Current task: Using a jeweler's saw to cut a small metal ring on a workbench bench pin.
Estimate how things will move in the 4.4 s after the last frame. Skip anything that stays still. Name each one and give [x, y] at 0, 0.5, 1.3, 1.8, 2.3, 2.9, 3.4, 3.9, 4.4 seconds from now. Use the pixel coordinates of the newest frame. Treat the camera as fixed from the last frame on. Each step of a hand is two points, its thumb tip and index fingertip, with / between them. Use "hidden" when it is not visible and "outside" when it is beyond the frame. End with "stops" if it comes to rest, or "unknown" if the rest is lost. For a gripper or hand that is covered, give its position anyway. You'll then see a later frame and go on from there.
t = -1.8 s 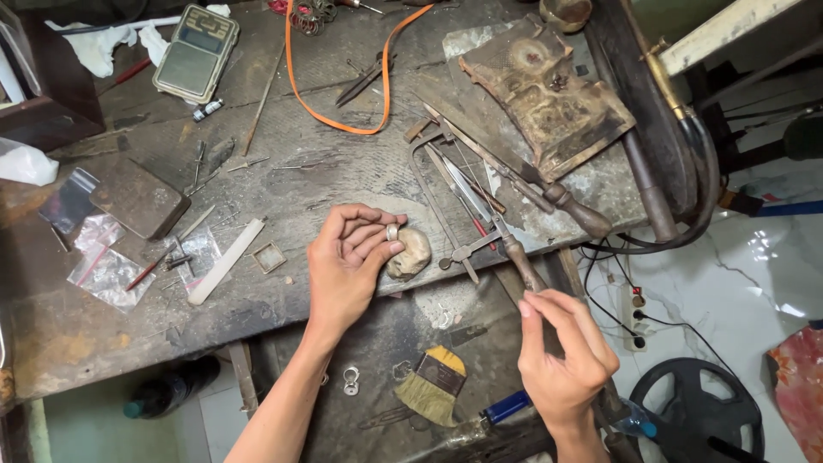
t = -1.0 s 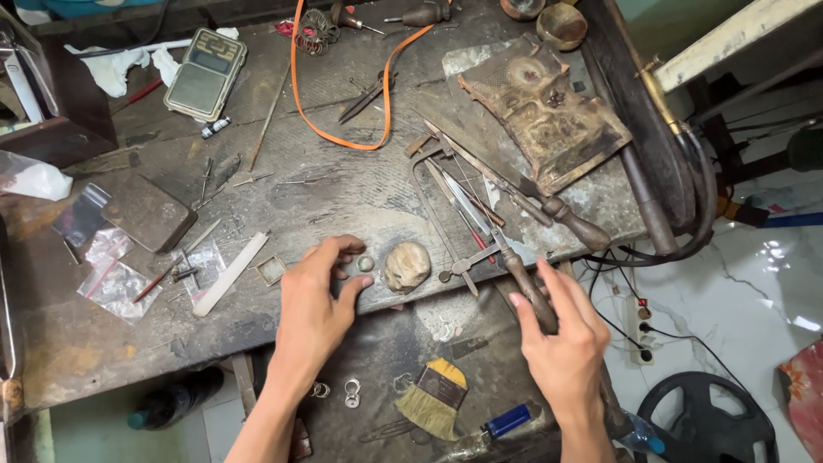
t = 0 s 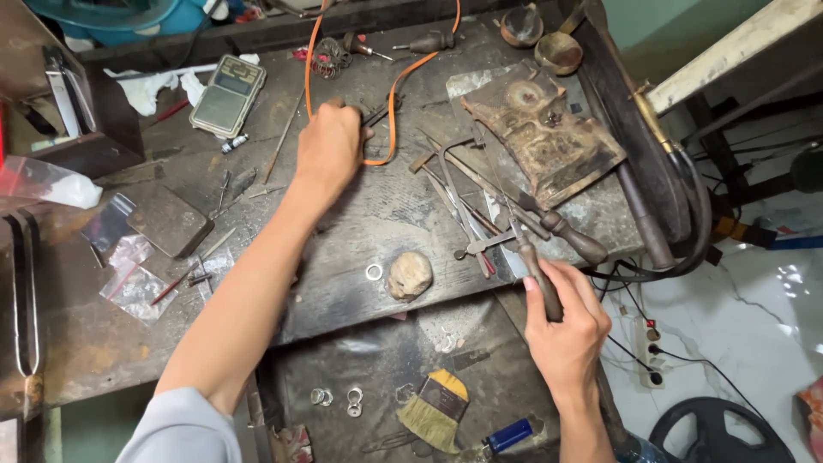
metal spring dividers: [378, 113] [408, 179] [465, 305] [466, 304] [468, 305] [462, 302] stops
left hand: [368, 125]/[346, 141] [345, 238]/[366, 242] [452, 334]/[462, 352] [455, 331]/[459, 352] [455, 333]/[459, 355] [450, 332]/[456, 353] [448, 331]/[455, 351] [450, 332]/[462, 353] [449, 330]/[462, 350]
right hand: [531, 278]/[541, 263] [530, 289]/[530, 280] [474, 307]/[469, 329] [472, 306]/[469, 325] [467, 318]/[469, 319] [473, 316]/[469, 304] [473, 315]/[465, 315] [472, 306]/[467, 325] [471, 309]/[466, 322]

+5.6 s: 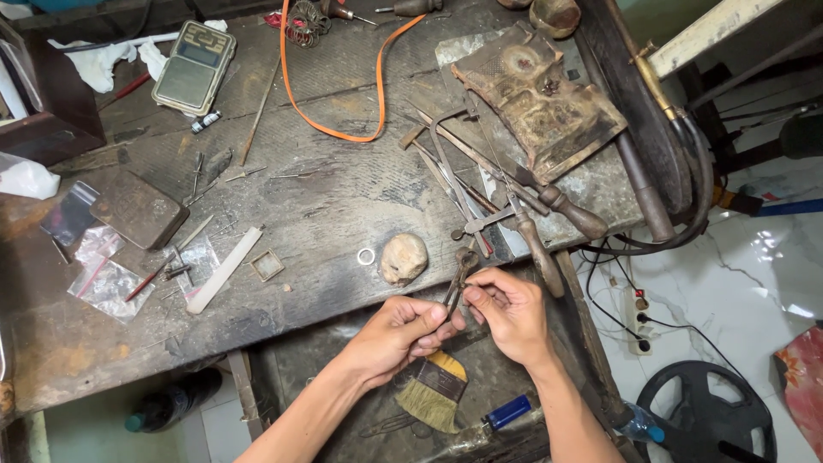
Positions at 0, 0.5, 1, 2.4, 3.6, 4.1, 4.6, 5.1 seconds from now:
small silver ring: [366, 256] [366, 256] [379, 235] [411, 227] [380, 223] [371, 231] stops
metal spring dividers: [458, 283] [475, 284] [489, 258] [455, 204] [468, 211] [438, 264] [440, 269] [444, 258]
left hand: [447, 310]/[462, 330] [435, 323]/[431, 326] [380, 242]/[385, 224] [403, 230]/[415, 219] [378, 225]/[388, 215] [418, 298]/[439, 282] [426, 299]/[443, 299] [429, 280]/[427, 311]
right hand: [464, 292]/[463, 290] [468, 293]/[465, 291] [478, 272]/[481, 262] [444, 214]/[444, 205] [458, 218]/[449, 212] [421, 286]/[409, 282] [447, 273]/[447, 282] [448, 274]/[456, 259]

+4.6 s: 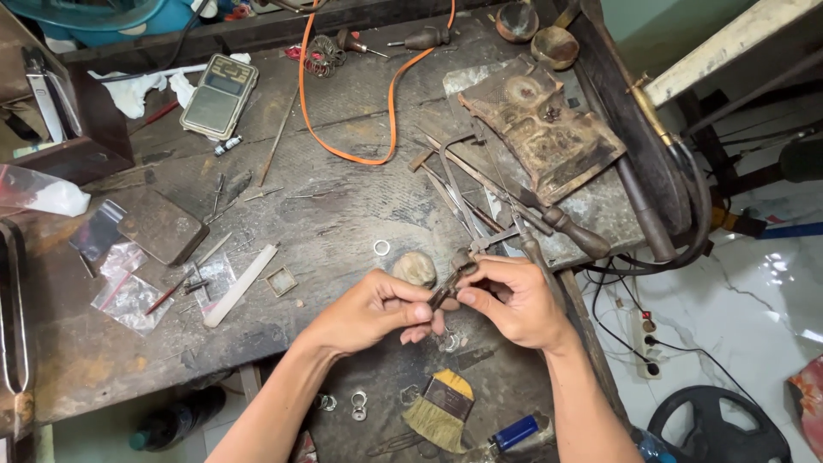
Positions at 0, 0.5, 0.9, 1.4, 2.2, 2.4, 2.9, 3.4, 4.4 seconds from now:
small silver ring: [382, 247] [382, 247] [382, 247] [382, 247] [382, 247] [382, 247] [382, 247] [414, 250] [414, 243]
metal spring dividers: [449, 283] [452, 273] [450, 270] [452, 269] [457, 271] [459, 265] [481, 244] [485, 235] [456, 227]
left hand: [435, 311]/[452, 313] [438, 293]/[437, 323] [438, 286]/[432, 320] [439, 294]/[440, 322] [443, 296]/[453, 327] [441, 300]/[446, 301] [381, 244]/[388, 227] [409, 248]/[417, 241] [405, 240]/[415, 233]
right hand: [456, 286]/[456, 295] [457, 288]/[464, 273] [457, 289]/[464, 263] [447, 287]/[448, 287] [450, 282]/[447, 279] [447, 280]/[446, 278] [470, 256]/[463, 249] [464, 254]/[470, 235] [439, 237]/[438, 232]

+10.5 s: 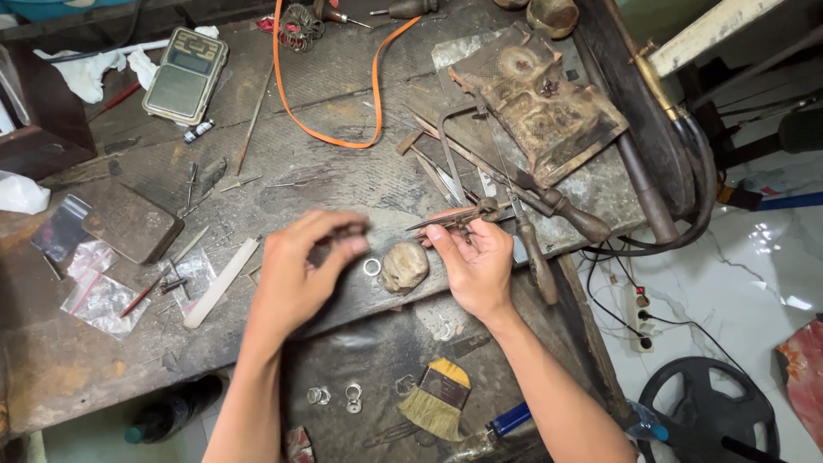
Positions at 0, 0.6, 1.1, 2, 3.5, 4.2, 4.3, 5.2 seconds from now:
small silver ring: [372, 268] [397, 237] [400, 238] stops
left hand: [368, 242]/[370, 220] [396, 247]/[396, 219] [398, 248]/[394, 212] [398, 240]/[399, 226] [391, 228]/[405, 226] [397, 238]/[401, 222] [400, 237]/[402, 223] [403, 237]/[408, 220]

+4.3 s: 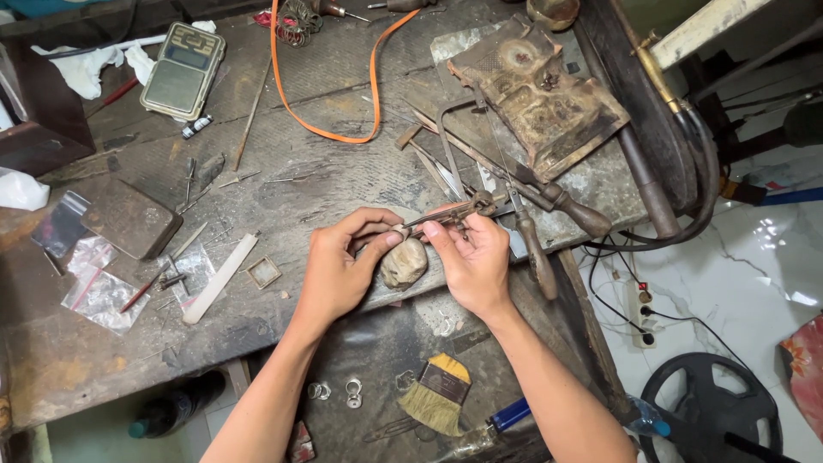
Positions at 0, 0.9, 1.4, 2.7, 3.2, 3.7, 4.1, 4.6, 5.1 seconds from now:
jeweler's saw with wooden handle: [504, 202] [504, 202] [504, 202] [504, 202] [504, 202] [504, 202] [504, 202] [492, 215] [493, 228]
metal spring dividers: [449, 212] [448, 211] [447, 213] [448, 214] [448, 214] [457, 208] [430, 183] [410, 179] [410, 179]
left hand: [398, 231]/[400, 217] [401, 232]/[406, 215] [401, 234]/[406, 226] [400, 230]/[405, 228] [400, 229]/[405, 225] [397, 232]/[404, 224] [394, 237]/[403, 223] [392, 242]/[395, 228] [392, 245]/[387, 245]
right hand: [429, 226]/[429, 216] [427, 226]/[428, 216] [428, 228]/[430, 216] [426, 229]/[430, 223] [427, 226]/[430, 221] [434, 218]/[435, 211] [428, 205]/[432, 178] [501, 238]/[513, 209] [515, 262]/[521, 234]

